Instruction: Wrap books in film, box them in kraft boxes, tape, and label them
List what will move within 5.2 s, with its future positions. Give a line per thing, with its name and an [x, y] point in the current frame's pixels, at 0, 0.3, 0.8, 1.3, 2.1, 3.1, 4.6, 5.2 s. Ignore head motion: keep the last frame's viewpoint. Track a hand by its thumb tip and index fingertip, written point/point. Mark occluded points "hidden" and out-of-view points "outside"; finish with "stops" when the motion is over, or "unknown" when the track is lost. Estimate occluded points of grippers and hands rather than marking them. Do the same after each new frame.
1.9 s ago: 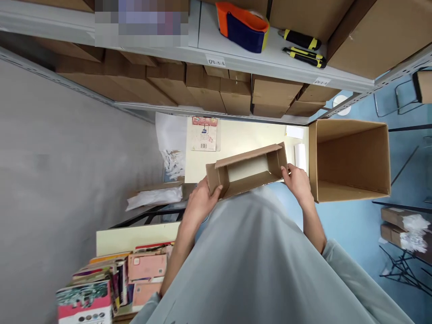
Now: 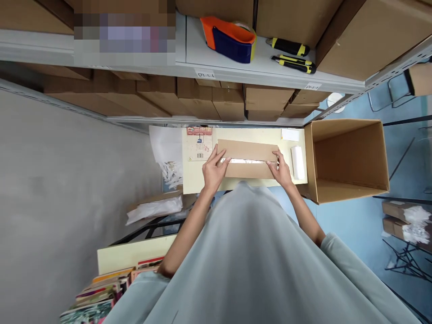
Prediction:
orange and blue tape dispenser: [229, 40] [229, 40] [229, 40] [229, 40] [218, 42] [224, 159] [249, 155] [243, 156]
left hand: [229, 157]/[226, 150] [226, 157]/[223, 150] [226, 155]/[223, 149] [225, 151]/[225, 146] [204, 91]/[210, 85] [172, 162]/[176, 145] [207, 159]/[208, 164] [210, 155]/[209, 160]
right hand: [268, 162]/[271, 153] [268, 159]/[270, 151] [268, 154]/[268, 147] [268, 145]/[270, 138] [226, 60]/[229, 48] [225, 180]/[231, 170] [250, 162]/[262, 161] [242, 163]/[257, 161]

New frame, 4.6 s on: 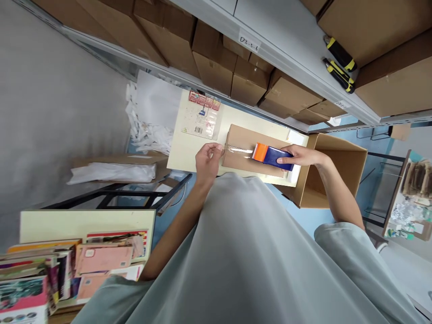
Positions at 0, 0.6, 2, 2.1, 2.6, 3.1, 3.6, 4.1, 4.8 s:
small kraft box: [248, 151] [248, 151] [248, 151] [248, 151] [243, 153] [244, 150] [257, 159] [257, 159] [254, 157]
orange and blue tape dispenser: [273, 157] [266, 155] [321, 174] [320, 174] [314, 171] [311, 156] [309, 140] [295, 33] [298, 33]
left hand: [223, 144]/[219, 149] [221, 138]/[217, 143] [232, 146]/[231, 144] [232, 145]/[231, 142] [225, 147]/[224, 146] [223, 148]/[223, 148] [246, 137]/[244, 130] [307, 91]/[320, 65] [235, 156]/[225, 146]
right hand: [276, 165]/[281, 165] [267, 163]/[276, 164] [325, 182]/[321, 185] [325, 181]/[320, 185] [315, 177]/[315, 178] unknown

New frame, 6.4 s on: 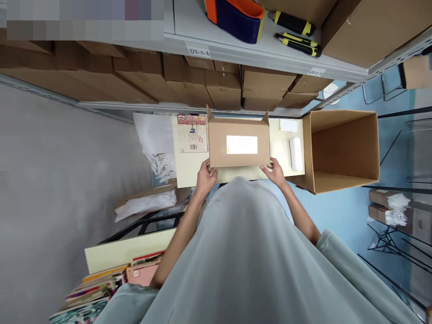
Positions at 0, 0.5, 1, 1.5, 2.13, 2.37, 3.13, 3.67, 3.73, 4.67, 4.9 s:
small kraft box: [239, 142] [238, 149] [238, 146] [239, 146] [236, 142] [237, 143] [246, 150] stops
cream book with red band: [192, 133] [192, 133] [192, 133] [192, 133] [192, 133] [192, 133] [192, 133] [184, 135] [184, 134] [134, 131] [85, 127]
white translucent film sleeve: [155, 133] [155, 133] [155, 133] [155, 133] [155, 133] [155, 133] [155, 133] [145, 132] [146, 130] [129, 116] [66, 122]
left hand: [217, 169]/[214, 159] [206, 140]/[210, 144] [207, 152]/[210, 154] [233, 153]/[230, 149] [227, 166]/[227, 165] [226, 162]/[229, 165] [148, 138]/[137, 140] [138, 142]/[135, 143] [144, 141]/[143, 141] [166, 139]/[175, 139] [130, 150]/[162, 133]
right hand: [260, 164]/[265, 156] [265, 138]/[261, 143] [266, 151]/[267, 150] [253, 149]/[249, 147] [253, 128]/[255, 120] [259, 125]/[260, 126] [158, 170]/[159, 160] [195, 148]/[204, 146] [199, 147]/[207, 146] unknown

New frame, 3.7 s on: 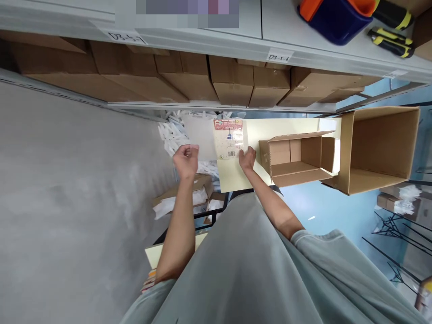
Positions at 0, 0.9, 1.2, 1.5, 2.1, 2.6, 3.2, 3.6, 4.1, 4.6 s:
cream book with red band: [229, 138] [249, 163] [270, 188] [431, 249] outside [430, 196] [328, 174] [373, 187] stops
white translucent film sleeve: [200, 138] [233, 143] [269, 189] outside outside outside [328, 174] [373, 187] stops
left hand: [196, 147]/[195, 148] [243, 156]/[244, 152] [257, 186]/[264, 160] [348, 185]/[337, 148] [360, 165]/[340, 128] [308, 156]/[306, 148] [277, 157]/[277, 160] [281, 163]/[281, 149] [272, 176]/[269, 164] [270, 166]/[255, 147]

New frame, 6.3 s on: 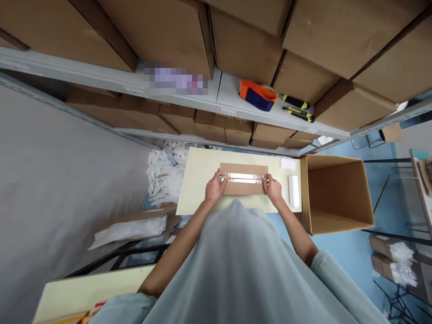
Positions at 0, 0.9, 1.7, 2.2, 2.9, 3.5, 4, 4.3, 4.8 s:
orange and blue tape dispenser: [258, 95] [258, 95] [243, 152] [245, 186] [225, 206] [255, 185] [250, 181] stops
left hand: [227, 178]/[224, 177] [251, 135]/[254, 132] [236, 177]/[234, 172] [212, 204]/[214, 188] [203, 198]/[207, 199] [205, 179]/[206, 184] [211, 178]/[210, 181] [212, 176]/[211, 180] [217, 179]/[217, 180]
right hand: [263, 179]/[263, 179] [256, 118]/[258, 108] [239, 173]/[239, 163] [227, 210]/[229, 196] [216, 224]/[223, 213] [250, 194]/[259, 193] [246, 185]/[256, 186] stops

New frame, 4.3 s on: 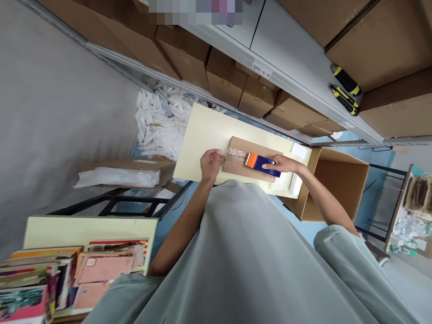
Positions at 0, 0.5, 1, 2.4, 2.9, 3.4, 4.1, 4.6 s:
small kraft box: [248, 158] [248, 158] [248, 158] [248, 158] [248, 158] [248, 158] [256, 164] [247, 150]
orange and blue tape dispenser: [263, 165] [263, 166] [272, 168] [304, 158] [307, 55] [306, 59] stops
left hand: [222, 149]/[219, 152] [227, 152]/[225, 153] [230, 153]/[227, 154] [264, 150]/[265, 141] [310, 110]/[321, 83] [227, 154]/[219, 142] [235, 157]/[234, 151] [215, 153]/[217, 148]
right hand: [261, 170]/[270, 173] [261, 170]/[272, 176] [265, 174]/[274, 177] [304, 163]/[307, 160] [314, 77]/[309, 68] [293, 153]/[300, 140] [278, 168]/[278, 164] [266, 167]/[264, 167]

